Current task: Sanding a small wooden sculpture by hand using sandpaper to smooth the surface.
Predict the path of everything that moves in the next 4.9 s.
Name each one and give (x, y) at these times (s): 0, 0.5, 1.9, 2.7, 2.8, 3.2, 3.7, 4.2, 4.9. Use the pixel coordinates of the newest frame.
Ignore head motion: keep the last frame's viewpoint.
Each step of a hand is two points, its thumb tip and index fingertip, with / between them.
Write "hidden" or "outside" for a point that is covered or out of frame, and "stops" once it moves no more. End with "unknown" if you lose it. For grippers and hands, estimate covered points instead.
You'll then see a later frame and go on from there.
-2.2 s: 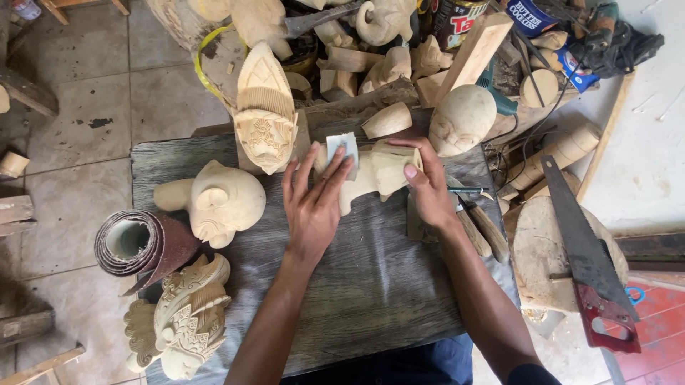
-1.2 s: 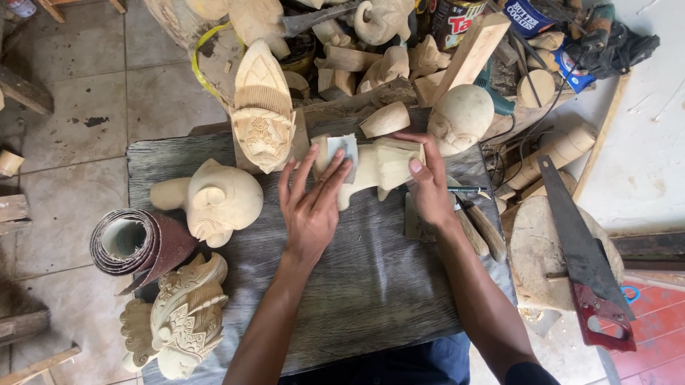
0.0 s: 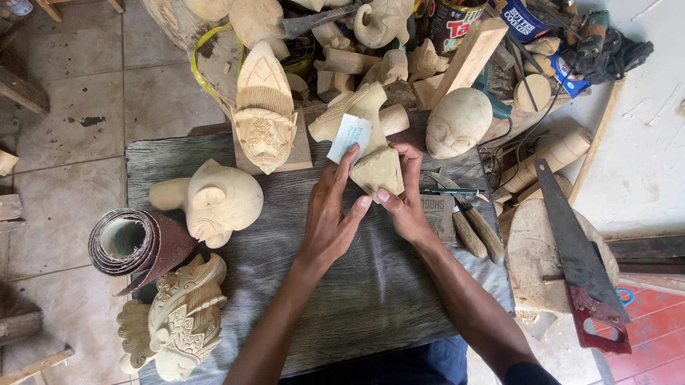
carved wooden torso sculpture: (362, 142) (347, 145) (353, 153) (348, 157) stops
small pale blue sandpaper piece: (349, 139) (331, 148) (369, 148) (361, 147) (360, 149) (344, 165) (358, 145) (356, 150) (364, 142)
left hand: (368, 196)/(353, 145) (356, 190)/(330, 145) (362, 205)/(326, 146) (358, 207)/(319, 153) stops
right hand: (378, 194)/(393, 150) (362, 201)/(371, 157) (378, 165)/(373, 149) (379, 163)/(367, 151) (373, 167)/(362, 157) (365, 176)/(352, 173) (372, 163)/(357, 156) (364, 159)/(354, 152) (380, 161)/(363, 152)

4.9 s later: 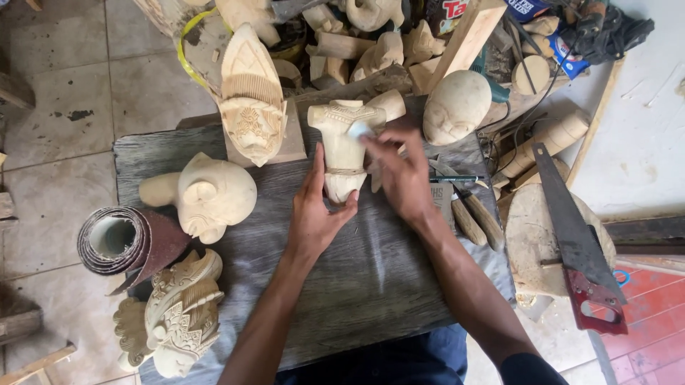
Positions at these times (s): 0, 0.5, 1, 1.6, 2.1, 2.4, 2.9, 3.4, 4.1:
small pale blue sandpaper piece: (360, 132) (343, 153) (338, 157) (352, 138) (357, 133) (358, 137) (339, 153) (360, 132) (348, 144)
right hand: (377, 152)/(359, 143) (359, 159)/(343, 153) (368, 153)/(352, 147) (371, 152)/(356, 144) (374, 146)/(358, 140) (373, 149)/(358, 144) (359, 162)/(344, 160) (384, 143)/(365, 135) (369, 152)/(351, 147)

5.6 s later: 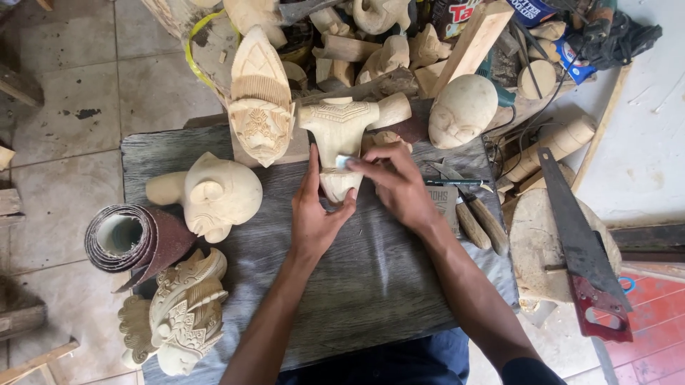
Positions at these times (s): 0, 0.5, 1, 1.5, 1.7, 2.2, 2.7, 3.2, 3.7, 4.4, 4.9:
carved wooden torso sculpture: (339, 145) (350, 151) (344, 147) (347, 149) (342, 147) (343, 147) (337, 145) (345, 149) (344, 148) (356, 153) (346, 149)
small pale blue sandpaper piece: (345, 163) (371, 130) (336, 168) (368, 132) (335, 165) (370, 130) (341, 162) (363, 133) (339, 158) (365, 141) (337, 167)
left hand: (350, 195)/(312, 150) (358, 198)/(323, 146) (356, 195)/(319, 147) (355, 196)/(319, 146) (354, 195)/(317, 148) (356, 196)/(317, 147) (350, 195)/(311, 150) (355, 196)/(318, 147) (355, 197)/(318, 149) (363, 202)/(329, 151) (359, 198)/(323, 149)
right hand: (372, 167)/(353, 165) (394, 147)/(374, 138) (360, 170)/(342, 170) (395, 143)/(372, 133) (351, 167)/(330, 166) (395, 141)/(376, 131) (366, 165)/(346, 166) (389, 144)/(368, 133) (360, 167)/(342, 164) (375, 151)/(357, 142) (354, 164)/(337, 164)

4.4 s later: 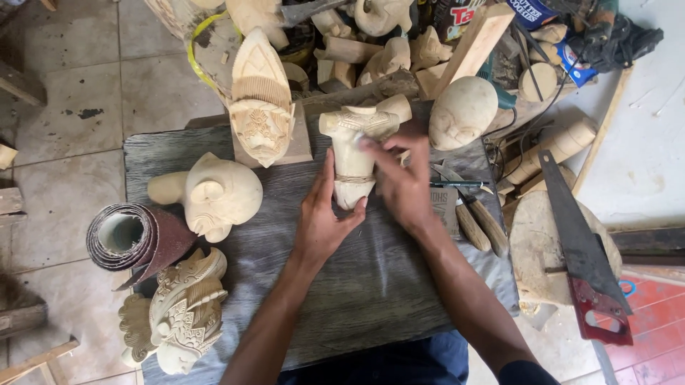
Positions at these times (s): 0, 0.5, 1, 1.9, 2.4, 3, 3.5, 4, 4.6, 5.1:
carved wooden torso sculpture: (354, 154) (344, 150) (346, 150) (345, 150) (347, 150) (340, 147) (345, 149) (350, 151) (349, 151) (342, 150)
small pale blue sandpaper piece: (363, 141) (336, 167) (359, 134) (353, 146) (363, 137) (363, 134) (351, 150) (363, 138) (375, 129) (339, 165)
right hand: (373, 152)/(355, 143) (352, 165)/(335, 165) (371, 159)/(361, 141) (368, 160)/(353, 156) (368, 155)/(354, 150) (376, 151)/(358, 144) (368, 163)/(353, 160) (367, 153)/(351, 146) (393, 143)/(372, 134) (360, 167)/(341, 166)

